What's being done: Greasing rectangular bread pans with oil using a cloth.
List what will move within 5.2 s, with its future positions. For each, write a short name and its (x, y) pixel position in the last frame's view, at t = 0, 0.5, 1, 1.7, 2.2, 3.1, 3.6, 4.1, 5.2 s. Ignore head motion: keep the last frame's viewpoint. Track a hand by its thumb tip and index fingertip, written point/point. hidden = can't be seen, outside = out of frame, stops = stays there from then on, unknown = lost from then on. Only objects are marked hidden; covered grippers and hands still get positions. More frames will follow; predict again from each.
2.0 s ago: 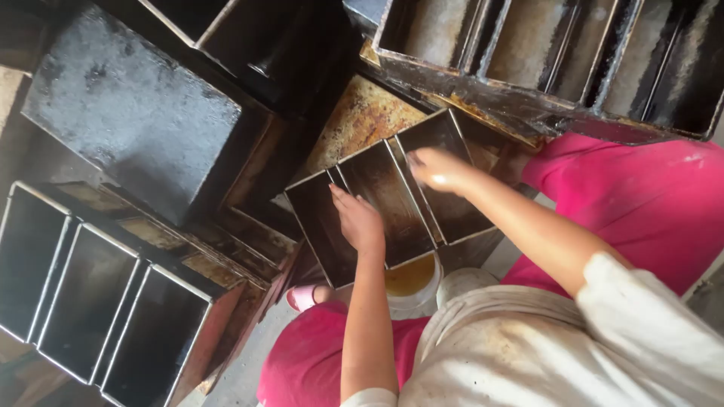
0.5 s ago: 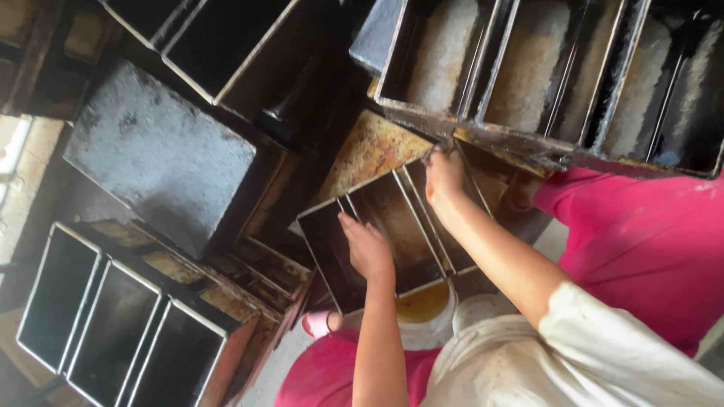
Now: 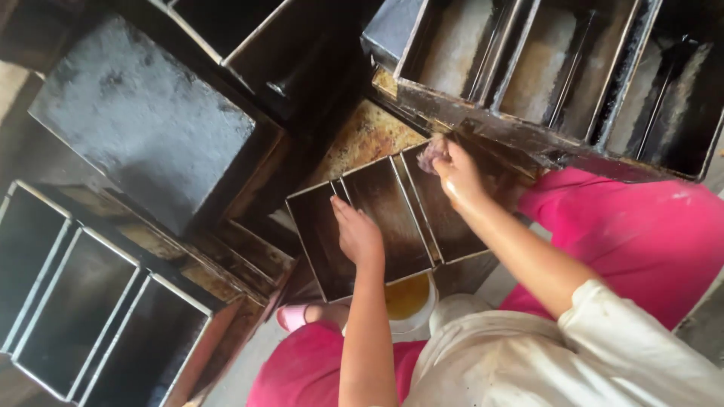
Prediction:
crumpled oily cloth: (432, 155) (458, 177) (455, 153) hidden hidden hidden (428, 169) hidden (424, 180)
right hand: (440, 160)/(438, 145) (462, 211)/(461, 205) (464, 191)/(461, 185) (459, 198)/(456, 192) (479, 254)/(474, 252) (447, 246)/(448, 245) (432, 180)/(434, 176) (446, 246)/(446, 246) (433, 193)/(427, 187)

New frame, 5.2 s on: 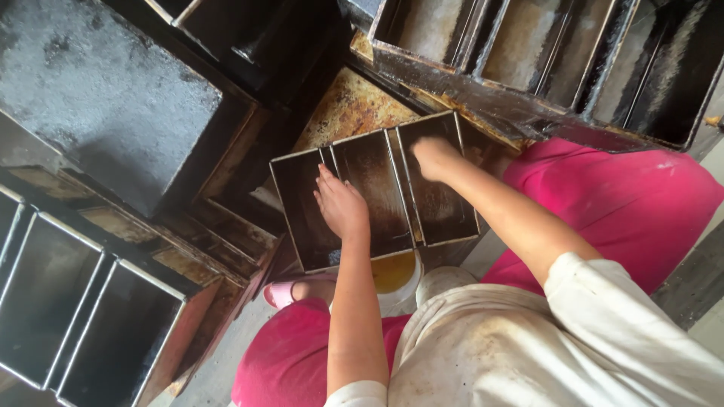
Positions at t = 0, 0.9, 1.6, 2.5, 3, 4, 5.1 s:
three-compartment bread pan with brownish interior: (374, 191) (374, 193) (363, 184) (395, 181) (386, 184) (347, 196) (129, 94)
crumpled oily cloth: (416, 148) (425, 129) (415, 214) (526, 164) (534, 160) (531, 162) (510, 172)
left hand: (345, 183)/(319, 167) (345, 182)/(318, 166) (335, 175)/(307, 158) (430, 228)/(439, 241) (412, 230)/(418, 226) (376, 264)/(379, 260) (122, 169)/(65, 178)
right hand: (426, 161)/(420, 156) (420, 153)/(419, 148) (422, 223)/(422, 216) (532, 154)/(512, 147) (542, 148)/(522, 139) (537, 153)/(517, 144) (511, 163)/(494, 156)

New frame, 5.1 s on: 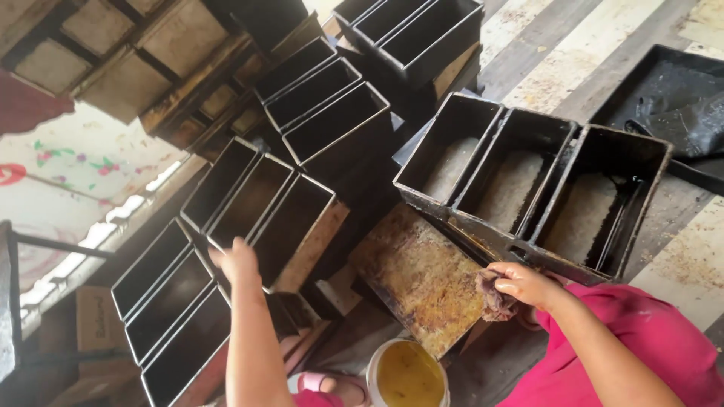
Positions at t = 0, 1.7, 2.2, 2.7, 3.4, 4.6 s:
three-compartment bread pan with brownish interior: (258, 209) hidden hidden hidden (247, 180) (247, 180)
crumpled oily cloth: (496, 294) hidden hidden hidden (463, 301) (475, 266)
three-compartment bread pan with black interior: (319, 99) hidden hidden hidden (279, 102) (305, 211)

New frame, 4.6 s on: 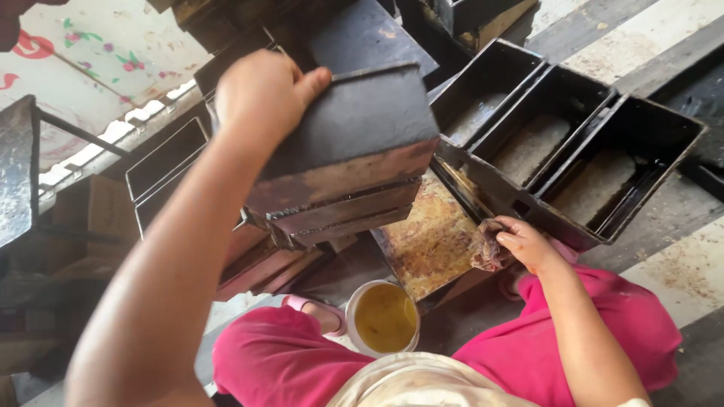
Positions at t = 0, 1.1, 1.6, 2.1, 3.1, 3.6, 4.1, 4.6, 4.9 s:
crumpled oily cloth: (490, 245) (524, 231) (520, 241) (527, 245) (516, 254) (433, 307) hidden hidden hidden
three-compartment bread pan with black interior: (334, 153) (408, 202) (413, 219) (416, 229) (412, 206) stops
left hand: (330, 77)/(300, 94) (380, 259)/(380, 239) (385, 257)/(384, 255) (440, 285)/(426, 280) (352, 287)/(344, 273) (362, 268)/(354, 255) (356, 257)/(348, 237) stops
right hand: (495, 236)/(482, 227) (533, 219)/(519, 211) (530, 230)/(517, 223) (539, 240)/(520, 232) (520, 250)/(505, 241) (446, 305)/(430, 305) (419, 295)/(415, 296) (400, 265)/(401, 258) (409, 278)/(408, 277)

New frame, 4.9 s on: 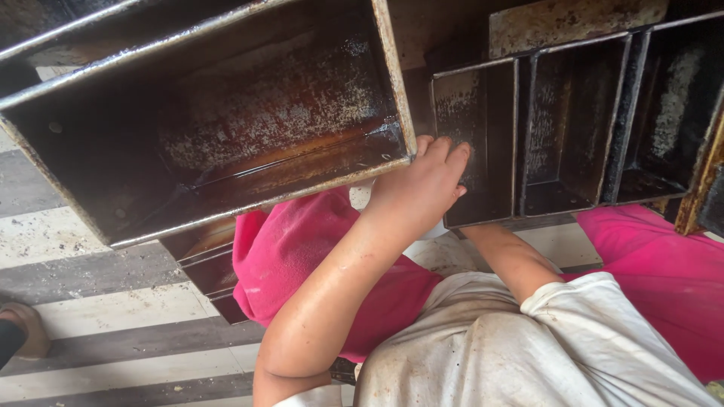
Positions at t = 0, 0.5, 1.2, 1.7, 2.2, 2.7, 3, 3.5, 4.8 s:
right hand: (435, 170)/(425, 156) (433, 197)/(424, 190) (440, 208)/(441, 189) (437, 199)/(432, 183) (448, 202)/(430, 191) (452, 204)/(441, 202) (454, 209)/(439, 207) (438, 209)/(441, 204) (450, 195)/(447, 190)

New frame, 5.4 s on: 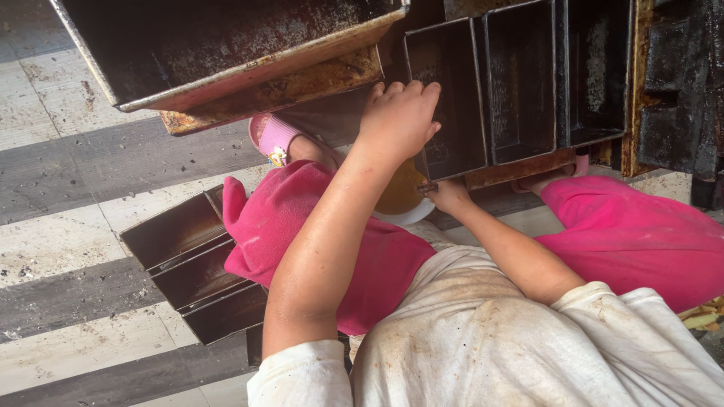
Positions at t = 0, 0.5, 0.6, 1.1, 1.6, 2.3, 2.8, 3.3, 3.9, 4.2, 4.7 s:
crumpled oily cloth: (427, 189) (425, 190) (425, 190) (423, 182) (435, 178) (432, 189) (433, 191) (440, 189) (445, 193) (448, 202) (446, 209)
three-compartment bread pan with black interior: (520, 83) (520, 83) (520, 83) (522, 80) (525, 85) (519, 98) stops
left hand: (434, 128)/(433, 86) (434, 128)/(431, 87) (434, 129)/(431, 90) (426, 132)/(414, 113) (431, 116)/(403, 111) (419, 131)/(401, 116) (423, 135)/(397, 119) (417, 139)/(399, 119) stops
right hand: (426, 191)/(424, 185) (426, 192)/(423, 189) (425, 193)/(422, 189) (429, 186)/(421, 179) (427, 180)/(426, 175) (433, 193)/(429, 180) (432, 193)/(429, 179) (435, 194)/(434, 181) (444, 200)/(436, 183) (453, 211)/(441, 195) (452, 215)/(440, 206)

